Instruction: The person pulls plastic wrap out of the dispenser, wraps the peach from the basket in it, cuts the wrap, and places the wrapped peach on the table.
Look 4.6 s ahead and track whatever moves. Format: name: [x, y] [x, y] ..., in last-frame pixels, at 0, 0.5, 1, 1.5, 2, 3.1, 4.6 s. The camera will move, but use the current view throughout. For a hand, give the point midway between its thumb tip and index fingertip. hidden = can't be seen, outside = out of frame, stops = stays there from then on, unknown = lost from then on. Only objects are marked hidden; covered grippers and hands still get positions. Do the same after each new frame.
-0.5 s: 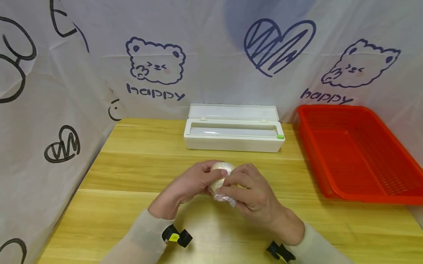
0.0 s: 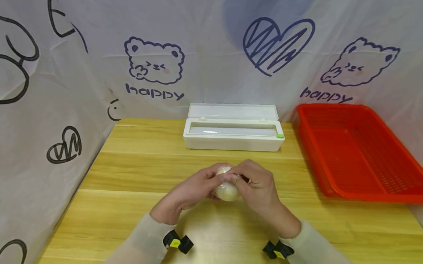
peach in clear plastic wrap: [227, 184] [229, 181] [231, 182] [229, 180] [222, 172] [223, 169] [225, 174]
left hand: [230, 170] [235, 170] [235, 168] [228, 160] [222, 155] [215, 151] [222, 157]
right hand: [224, 176] [227, 170] [232, 160] [231, 160] [228, 154] [227, 156] [221, 155]

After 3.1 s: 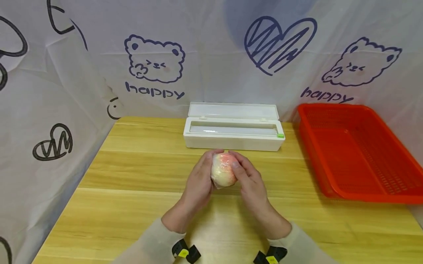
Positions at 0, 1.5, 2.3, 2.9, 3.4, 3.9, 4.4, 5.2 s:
left hand: [216, 151] [223, 157] [215, 156] [224, 152] [221, 152] [220, 154] [221, 155] [228, 147]
right hand: [228, 156] [222, 155] [216, 169] [233, 151] [235, 150] [226, 153] [225, 152] [232, 149]

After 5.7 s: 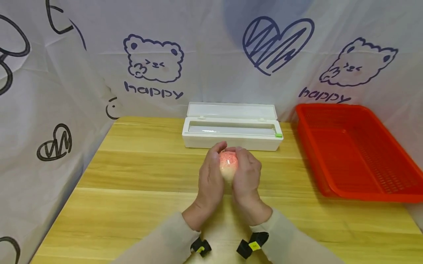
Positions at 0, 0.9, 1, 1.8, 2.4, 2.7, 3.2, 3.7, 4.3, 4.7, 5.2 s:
peach in clear plastic wrap: [228, 166] [222, 161] [223, 162] [221, 164] [215, 162] [216, 164] [216, 156] [227, 167] [227, 167] [230, 172] [224, 161]
left hand: [222, 148] [217, 146] [221, 151] [223, 163] [219, 164] [219, 164] [219, 155] [229, 164] [227, 166] [230, 168] [221, 158]
right hand: [229, 149] [218, 161] [218, 162] [220, 164] [219, 165] [218, 164] [234, 142] [228, 145] [231, 153] stops

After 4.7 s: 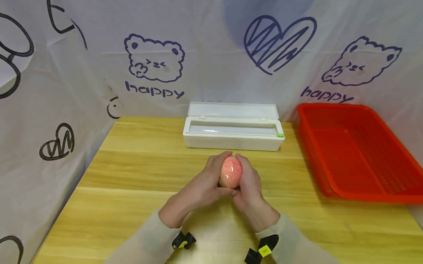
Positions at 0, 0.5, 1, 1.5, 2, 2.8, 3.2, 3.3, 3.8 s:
peach in clear plastic wrap: [231, 172] [225, 161] [223, 164] [230, 171] [233, 172] [227, 165] [226, 160] [227, 160] hidden
left hand: [230, 168] [221, 158] [224, 165] [228, 170] [233, 172] [227, 164] [220, 158] [221, 159] unknown

